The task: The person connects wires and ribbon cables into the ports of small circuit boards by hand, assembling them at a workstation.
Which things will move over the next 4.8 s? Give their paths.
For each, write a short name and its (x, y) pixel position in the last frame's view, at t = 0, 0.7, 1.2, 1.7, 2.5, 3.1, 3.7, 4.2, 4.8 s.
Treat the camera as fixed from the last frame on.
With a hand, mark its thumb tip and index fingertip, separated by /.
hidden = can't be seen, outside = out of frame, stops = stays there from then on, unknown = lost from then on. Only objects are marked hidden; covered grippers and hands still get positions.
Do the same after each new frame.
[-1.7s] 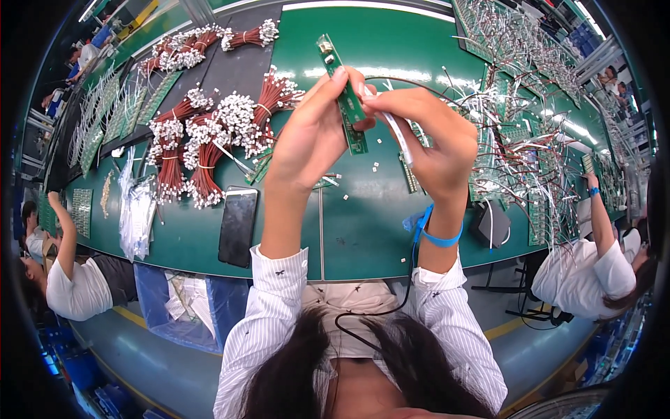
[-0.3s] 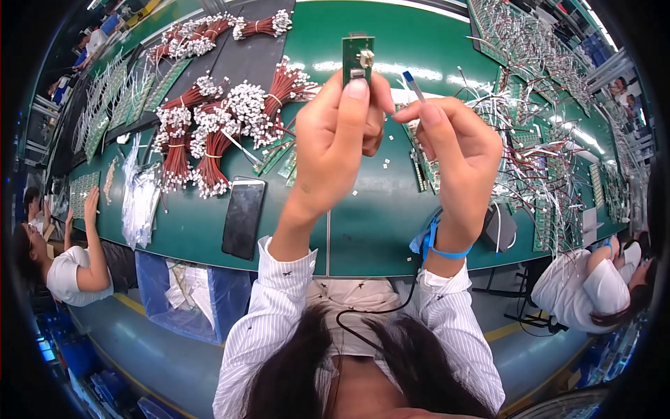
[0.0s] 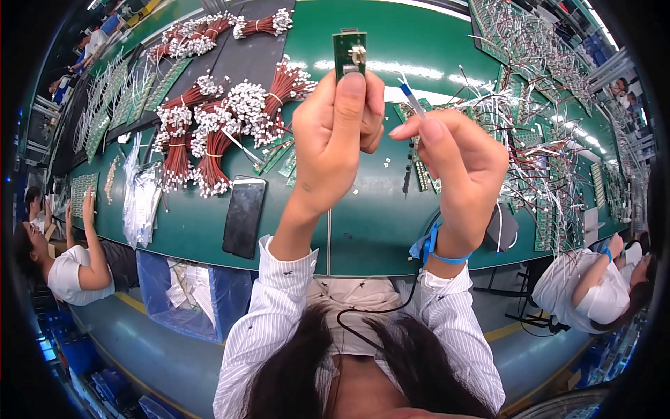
narrow green circuit board with white socket: (350, 60) (349, 72) (374, 74) (382, 75) (383, 77) (386, 77) (387, 75) (387, 74) (382, 72)
green circuit board with ribbon cable and red-black wire: (408, 171) (381, 189) (399, 179) hidden hidden hidden hidden hidden hidden
left hand: (352, 76)/(382, 102) (341, 62)/(351, 40) (379, 74)/(347, 25) (396, 77)/(372, 35) (377, 76)/(367, 38) (380, 78)/(367, 38) (390, 79)/(375, 37) (402, 86)/(370, 36) (395, 86)/(362, 33)
right hand: (427, 121)/(406, 129) (385, 113)/(367, 135) (402, 109)/(389, 133) (393, 113)/(392, 130) (395, 108)/(392, 124) (398, 110)/(394, 123) (395, 109)/(393, 122) (397, 111)/(393, 117) (396, 108)/(389, 106)

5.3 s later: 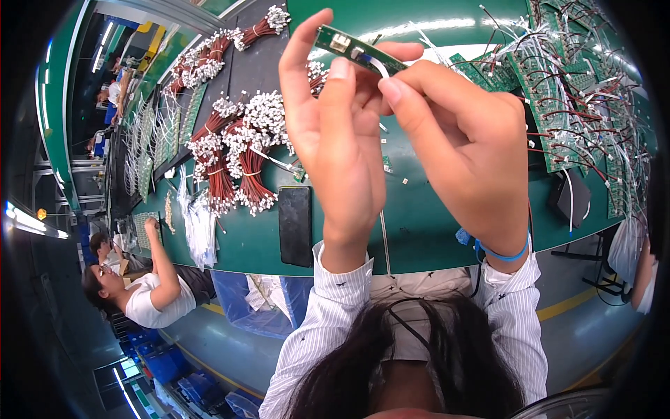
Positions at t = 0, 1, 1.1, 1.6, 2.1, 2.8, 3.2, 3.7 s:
narrow green circuit board with white socket: (361, 54) (311, 59) (305, 59) (278, 63) (273, 68) (343, 58) (353, 55) (348, 83)
green circuit board with ribbon cable and red-black wire: hidden (364, 130) (357, 133) (326, 143) (324, 141) (414, 161) (386, 96) (393, 141)
left hand: (349, 64)/(319, 15) (284, 52)/(289, 35) unknown
right hand: (397, 92)/(396, 94) (389, 100)/(389, 38) (383, 106)/(383, 35) (404, 110)/(387, 88) (398, 84)/(376, 74) (447, 39)/(418, 46) (398, 69)/(397, 66) (394, 79)/(394, 61)

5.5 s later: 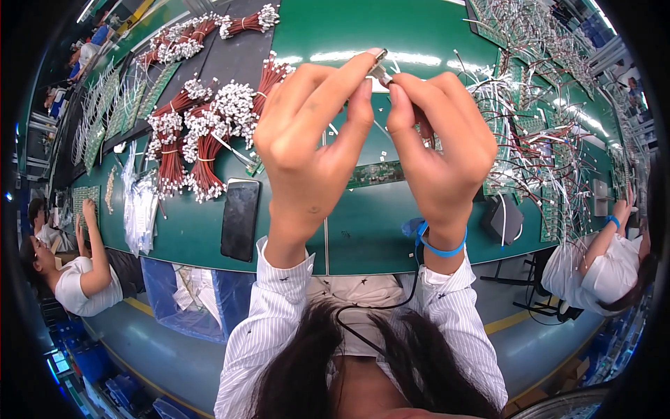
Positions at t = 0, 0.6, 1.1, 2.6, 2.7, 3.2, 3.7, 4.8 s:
narrow green circuit board with white socket: (374, 65) (392, 71) (356, 75) hidden hidden hidden hidden hidden
green circuit board with ribbon cable and red-black wire: (377, 174) (384, 153) hidden hidden hidden hidden hidden hidden
left hand: (361, 90)/(369, 58) (373, 95)/(384, 60) (335, 90)/(356, 54) (185, 214)/(188, 122) (199, 236)/(193, 123) (160, 199)/(122, 103) (99, 264)/(70, 252) (287, 203)/(297, 104)
right hand: (393, 100)/(401, 85) (399, 107)/(414, 84) (383, 109)/(388, 95) (602, 199)/(598, 199) (601, 200)/(597, 201) (611, 188)/(613, 186) (390, 292)/(381, 279) (371, 195)/(369, 160)

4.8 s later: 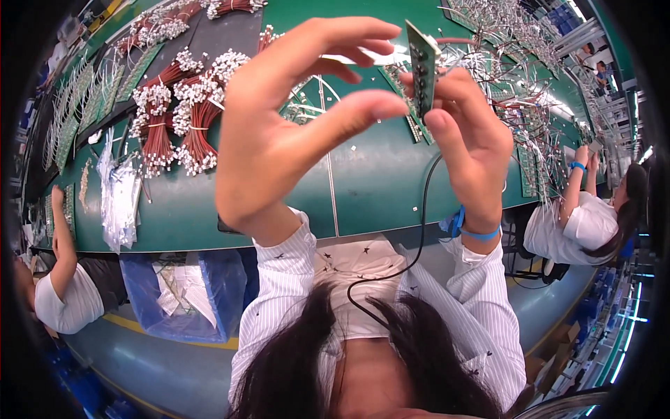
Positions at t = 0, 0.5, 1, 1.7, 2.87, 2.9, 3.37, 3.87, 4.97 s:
green circuit board with ribbon cable and red-black wire: (421, 69) (400, 66) (393, 50) (297, 162) (276, 183) (266, 180) (124, 65) (185, 30) (211, 44)
left hand: (389, 87)/(368, 29) (407, 102)/(427, 44) (389, 66)/(408, 27) (294, 162)/(297, 148) (267, 182)/(264, 166) (263, 182)/(258, 165) (96, 103)/(105, 54) (145, 56)/(158, 25) (180, 43)/(205, 18)
right hand: (417, 118)/(413, 89) (421, 102)/(440, 64) (444, 111)/(457, 77) (388, 174)/(389, 171) (388, 182)/(387, 177) (388, 180)/(387, 175) (388, 170)/(388, 167) (329, 141)/(329, 122) (342, 91)/(344, 89)

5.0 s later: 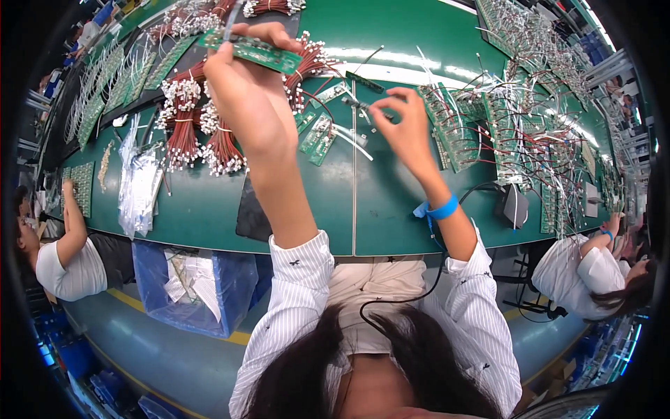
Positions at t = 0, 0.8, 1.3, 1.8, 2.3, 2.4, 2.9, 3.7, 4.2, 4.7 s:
green circuit board with ribbon cable and red-black wire: (250, 51) (375, 53) (403, 73) (410, 91) (351, 61) (356, 54) (384, 61) (363, 49) (396, 61) (435, 92)
narrow green circuit board with white socket: (358, 106) (427, 55) (437, 87) (443, 92) (397, 52) (400, 49) (421, 79) (395, 55) (407, 104) (430, 107)
left hand: (218, 46)/(246, 23) (415, 47)/(408, 42) (444, 111)/(431, 91) (441, 114)/(433, 85) (419, 66)/(393, 38) (417, 55)/(393, 36) (436, 73)/(418, 61) (407, 42)/(394, 43) (419, 78)/(412, 60) (432, 118)/(421, 102)
right hand: (376, 110)/(378, 107) (443, 70)/(448, 52) (448, 94)/(446, 83) (454, 92)/(450, 83) (442, 88)/(441, 84) (432, 94)/(432, 88) (461, 77)/(455, 57) (407, 110)/(400, 85) (432, 83)/(439, 57) (534, 88)/(513, 68)

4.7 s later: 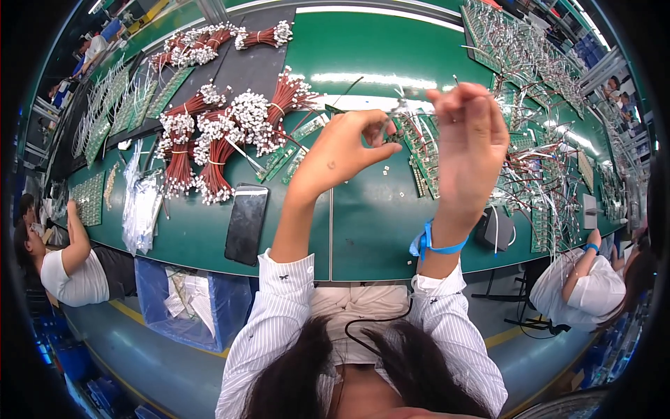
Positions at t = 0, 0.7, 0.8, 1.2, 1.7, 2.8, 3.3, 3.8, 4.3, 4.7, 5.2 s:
green circuit board with ribbon cable and red-black wire: (377, 127) (432, 180) (425, 178) (396, 169) hidden (386, 172) (404, 166) (378, 217) hidden hidden hidden
narrow green circuit board with white socket: (393, 136) (376, 107) (372, 109) (371, 104) (360, 110) (363, 115) (344, 104) (353, 100) (382, 103) (380, 104) (372, 103)
left hand: (394, 148)/(384, 132) (359, 100)/(358, 71) (355, 102)/(356, 73) (360, 100)/(351, 60) (345, 98)/(326, 58) (346, 105)/(342, 54) (339, 93)/(304, 54) (346, 109)/(320, 61) (385, 114)/(369, 69) (377, 114)/(361, 76) (373, 109)/(353, 73)
right hand: (484, 107)/(457, 89) (420, 126)/(413, 106) (416, 125)/(411, 100) (398, 120)/(401, 93) (405, 103)/(406, 85) (416, 104)/(403, 87) (414, 103)/(398, 107) (380, 129)/(382, 125) (399, 129)/(402, 129) (397, 128)/(401, 129) (392, 125)/(396, 128)

